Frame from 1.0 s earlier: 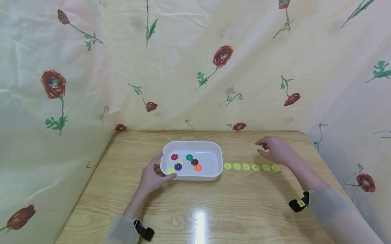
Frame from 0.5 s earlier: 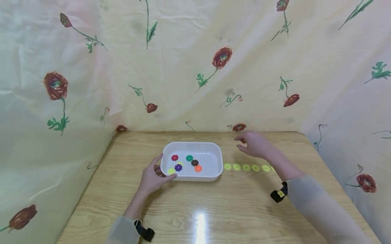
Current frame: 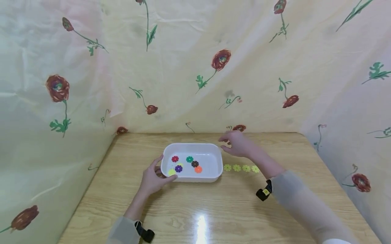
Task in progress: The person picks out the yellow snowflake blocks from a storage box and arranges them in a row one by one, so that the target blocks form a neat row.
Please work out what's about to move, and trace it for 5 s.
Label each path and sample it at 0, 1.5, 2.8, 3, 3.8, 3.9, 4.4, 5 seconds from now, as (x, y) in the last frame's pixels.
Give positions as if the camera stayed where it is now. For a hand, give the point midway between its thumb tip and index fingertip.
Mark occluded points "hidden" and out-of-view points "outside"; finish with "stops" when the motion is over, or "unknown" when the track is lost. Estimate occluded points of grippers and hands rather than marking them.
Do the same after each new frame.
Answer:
yellow snowflake block: (172, 172) (172, 172) (172, 172) (169, 173) (170, 173) (170, 172) (174, 168) (184, 163)
right hand: (226, 144) (190, 159) (176, 176) (176, 176) (176, 175) (176, 175) (179, 173) (189, 167)

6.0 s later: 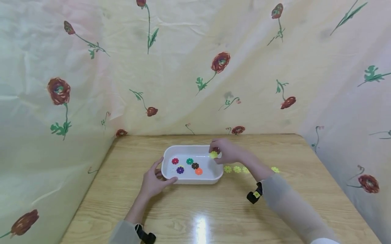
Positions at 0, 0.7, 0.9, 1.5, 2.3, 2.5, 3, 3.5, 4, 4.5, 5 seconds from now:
yellow snowflake block: (214, 155) (247, 154) (256, 154) (278, 160) (285, 168) (284, 169) (283, 169) (285, 172) stops
right hand: (219, 158) (252, 157) (261, 156) (281, 162) (290, 171) (289, 172) (288, 169) (269, 150) (250, 142) (231, 140) (211, 147)

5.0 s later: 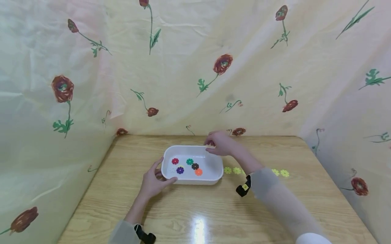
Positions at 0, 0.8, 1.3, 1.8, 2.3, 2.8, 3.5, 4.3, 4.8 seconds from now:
yellow snowflake block: (181, 167) (181, 167) (180, 170) (181, 168) (184, 166) (195, 161) (211, 149) (239, 148) (261, 153)
right hand: (212, 148) (189, 169) (183, 174) (187, 172) (190, 168) (200, 164) (216, 152) (244, 149) (266, 154)

